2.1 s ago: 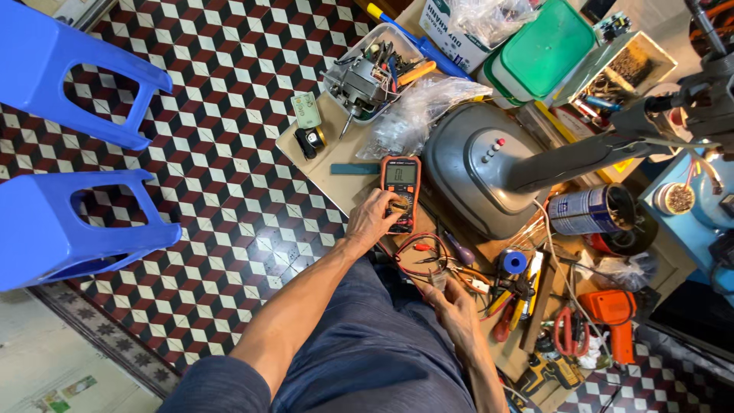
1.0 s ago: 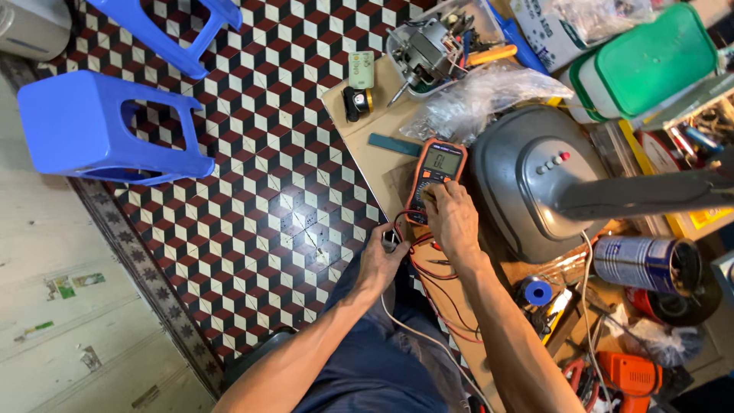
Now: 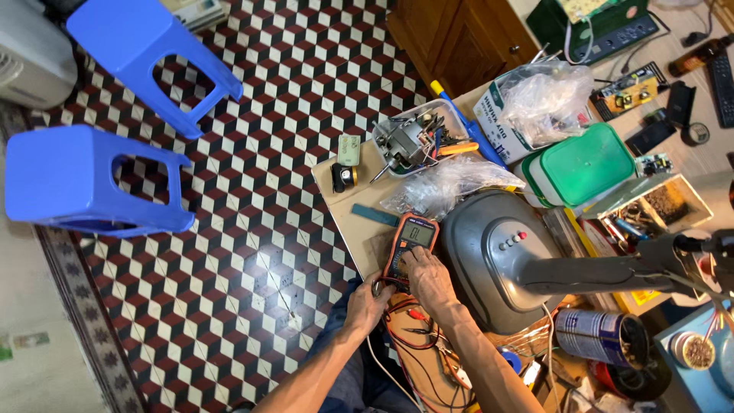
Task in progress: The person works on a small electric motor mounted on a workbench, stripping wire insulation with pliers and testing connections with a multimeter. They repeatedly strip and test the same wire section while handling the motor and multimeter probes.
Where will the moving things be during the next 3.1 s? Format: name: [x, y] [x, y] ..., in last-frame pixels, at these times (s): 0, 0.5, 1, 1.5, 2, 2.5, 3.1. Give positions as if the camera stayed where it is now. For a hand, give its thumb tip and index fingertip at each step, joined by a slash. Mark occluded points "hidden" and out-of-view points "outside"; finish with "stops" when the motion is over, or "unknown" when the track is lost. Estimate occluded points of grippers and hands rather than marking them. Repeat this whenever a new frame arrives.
orange digital multimeter's rotary dial: [408, 257] [455, 272] [455, 272] [455, 272] hidden hidden hidden
grey fan power cord with plug: [377, 288] [442, 284] [496, 284] [450, 204] [479, 254] [501, 308] [480, 309]
left hand: [388, 287]/[380, 273] [434, 274]/[431, 273] [510, 267]/[512, 277] [460, 164]/[463, 170] [491, 235]/[489, 241] [517, 289]/[512, 291] [494, 293]/[493, 296]
right hand: [412, 272]/[405, 259] [469, 291]/[455, 301] [480, 362]/[480, 358] outside outside outside outside

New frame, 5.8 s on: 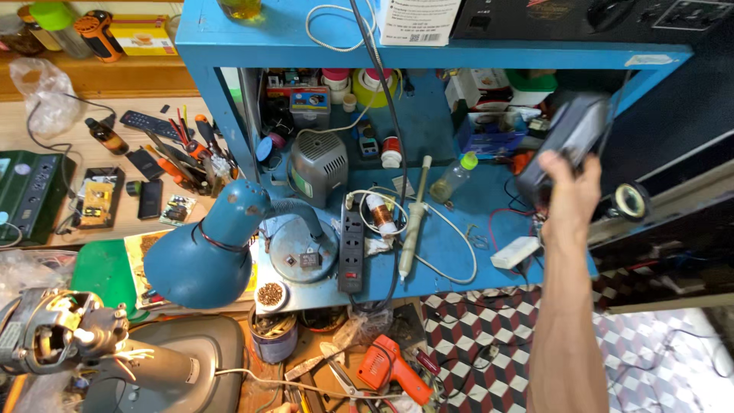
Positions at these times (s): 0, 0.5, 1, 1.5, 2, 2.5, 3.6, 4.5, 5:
black analog multimeter: [564, 149] [733, 93] [375, 293] [340, 318] [303, 320] [340, 322] [270, 318] [307, 355] [327, 373]
red test probe with lead: hidden hidden hidden hidden [482, 241] [467, 247] [491, 175] [493, 174] [478, 239]
black test probe with lead: hidden hidden hidden hidden [437, 276] hidden hidden [422, 328] [469, 351]
white rectangular power adapter: [515, 252] [515, 252] [515, 252] [515, 252] [515, 252] [515, 252] [520, 273] [505, 267] [505, 267]
right hand: [547, 159]/[570, 144] outside [357, 332]/[398, 269] [464, 259]/[456, 272] [490, 187]/[480, 195] [452, 260]/[455, 268] [509, 282]/[527, 277] [448, 292]/[457, 295] [465, 344]/[453, 357]

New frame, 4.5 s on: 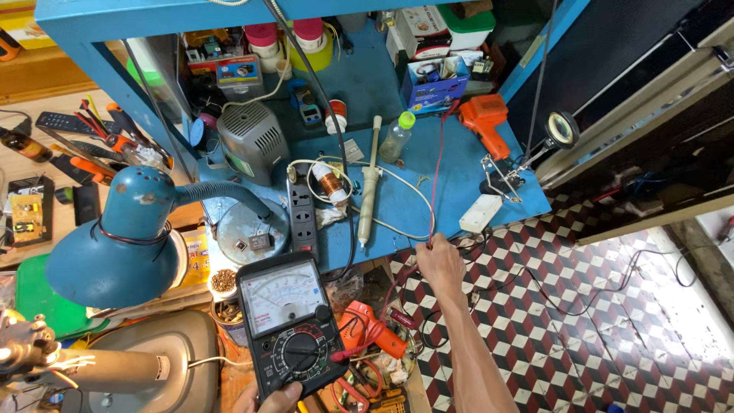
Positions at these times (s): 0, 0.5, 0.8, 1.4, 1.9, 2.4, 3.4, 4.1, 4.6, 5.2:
black analog multimeter: [291, 326] [309, 339] [306, 370] [292, 377] [311, 314] [302, 326] stops
red test probe with lead: [448, 112] [437, 180] [435, 291] [425, 362] outside outside outside outside outside outside
black test probe with lead: [404, 281] [446, 293] [487, 305] [477, 350] [470, 371] [404, 405] outside hidden hidden outside
left hand: [293, 387]/[296, 365] [307, 406]/[312, 377] outside outside [312, 354]/[310, 341] outside outside outside outside outside
right hand: [424, 242]/[435, 244] [443, 288]/[435, 302] [532, 303]/[522, 303] [592, 372]/[570, 363] [522, 384]/[484, 373] outside/[413, 372] outside/[611, 408] outside outside outside

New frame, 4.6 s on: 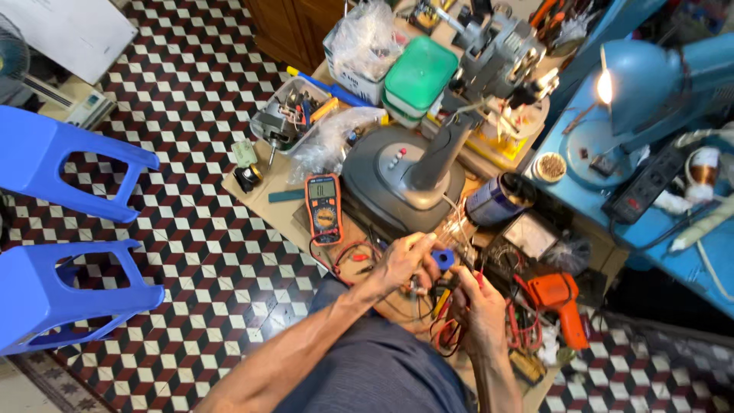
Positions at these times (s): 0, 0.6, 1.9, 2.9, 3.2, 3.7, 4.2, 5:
grey fan power cord with plug: [415, 275] [394, 270] [398, 226] [397, 232] [393, 232] [403, 173] [412, 173] [438, 169]
red test probe with lead: [478, 279] [499, 306] [450, 288] [450, 301] [514, 275] [494, 209] [487, 200] [473, 201]
black test probe with lead: hidden [487, 249] [427, 243] [424, 251] [423, 256] [433, 205] [438, 206] [463, 210]
left hand: [430, 240]/[437, 250] [403, 234]/[410, 234] [398, 213]/[411, 217] [402, 215]/[407, 219] [397, 218]/[401, 224] [410, 159]/[417, 167] [421, 160]/[424, 170] [446, 159]/[451, 164]
right hand: [464, 269]/[450, 273] [491, 290]/[484, 278] [450, 278]/[436, 272] [454, 278]/[438, 275] [529, 247]/[512, 238] [511, 181]/[505, 167] [501, 168]/[493, 159] [490, 171]/[480, 163]

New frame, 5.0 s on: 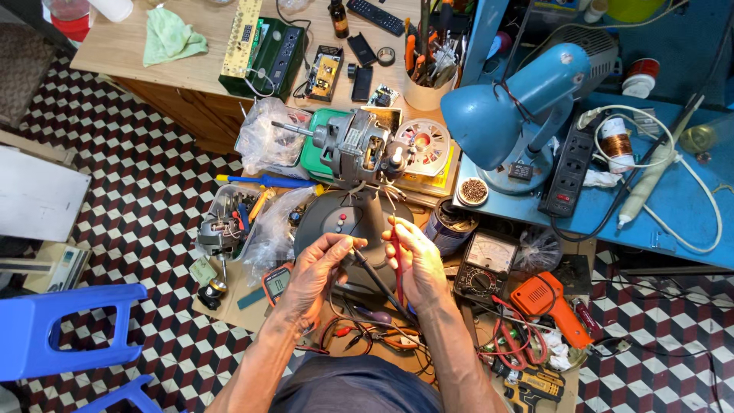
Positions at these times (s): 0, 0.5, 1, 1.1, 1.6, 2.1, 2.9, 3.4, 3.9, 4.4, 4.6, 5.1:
grey fan power cord with plug: [343, 252] [333, 268] [332, 278] [333, 277] [349, 258] [339, 259] [336, 265] [343, 296] [332, 318] [340, 292] [354, 286] [360, 276]
red test probe with lead: [398, 258] [402, 256] [402, 248] [403, 247] [400, 243] [398, 244] [398, 246] [408, 243] [406, 235] [395, 234] [401, 238] [405, 240]
black test probe with lead: [380, 282] [371, 297] [369, 307] [371, 306] [382, 287] [373, 288] [371, 292] [375, 316] [363, 335] [372, 322] [382, 319] [388, 306]
left hand: [346, 241]/[355, 242] [336, 254]/[347, 258] [332, 269]/[341, 270] [335, 265]/[347, 265] [351, 247]/[365, 246] [342, 250]/[354, 248] [339, 254]/[351, 252] [348, 281]/[357, 282] [335, 302]/[344, 301] [342, 283]/[355, 286] [358, 276]/[365, 278] [363, 266]/[370, 267]
right hand: [401, 226]/[394, 219] [411, 222]/[404, 215] [412, 215]/[403, 205] [414, 214]/[407, 203] [410, 212]/[400, 201] [408, 212]/[401, 200] [408, 214]/[406, 202] [417, 211]/[413, 195] [409, 206]/[407, 189] [402, 209]/[400, 196] [406, 211]/[405, 198] [418, 211]/[415, 195]

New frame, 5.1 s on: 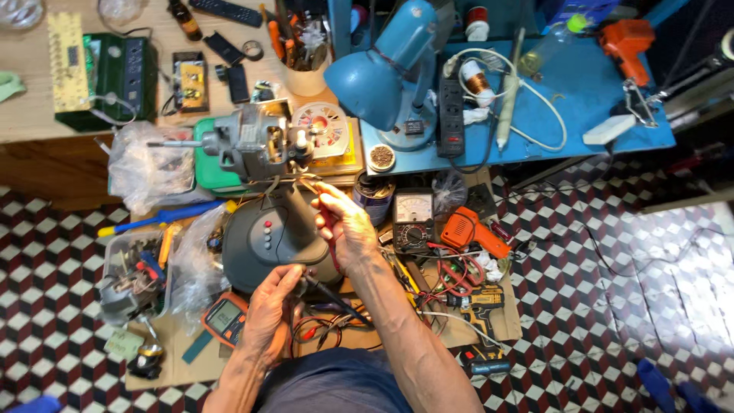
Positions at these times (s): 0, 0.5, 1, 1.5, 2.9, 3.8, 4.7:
black test probe with lead: [334, 298] [325, 287] [324, 299] [325, 301] [337, 310] [339, 312] [347, 313]
left hand: [296, 271]/[303, 269] [287, 266]/[298, 265] [295, 265]/[296, 260] [295, 269]/[294, 257] [300, 268]/[297, 249] [302, 271]/[298, 252] [310, 273]/[307, 256]

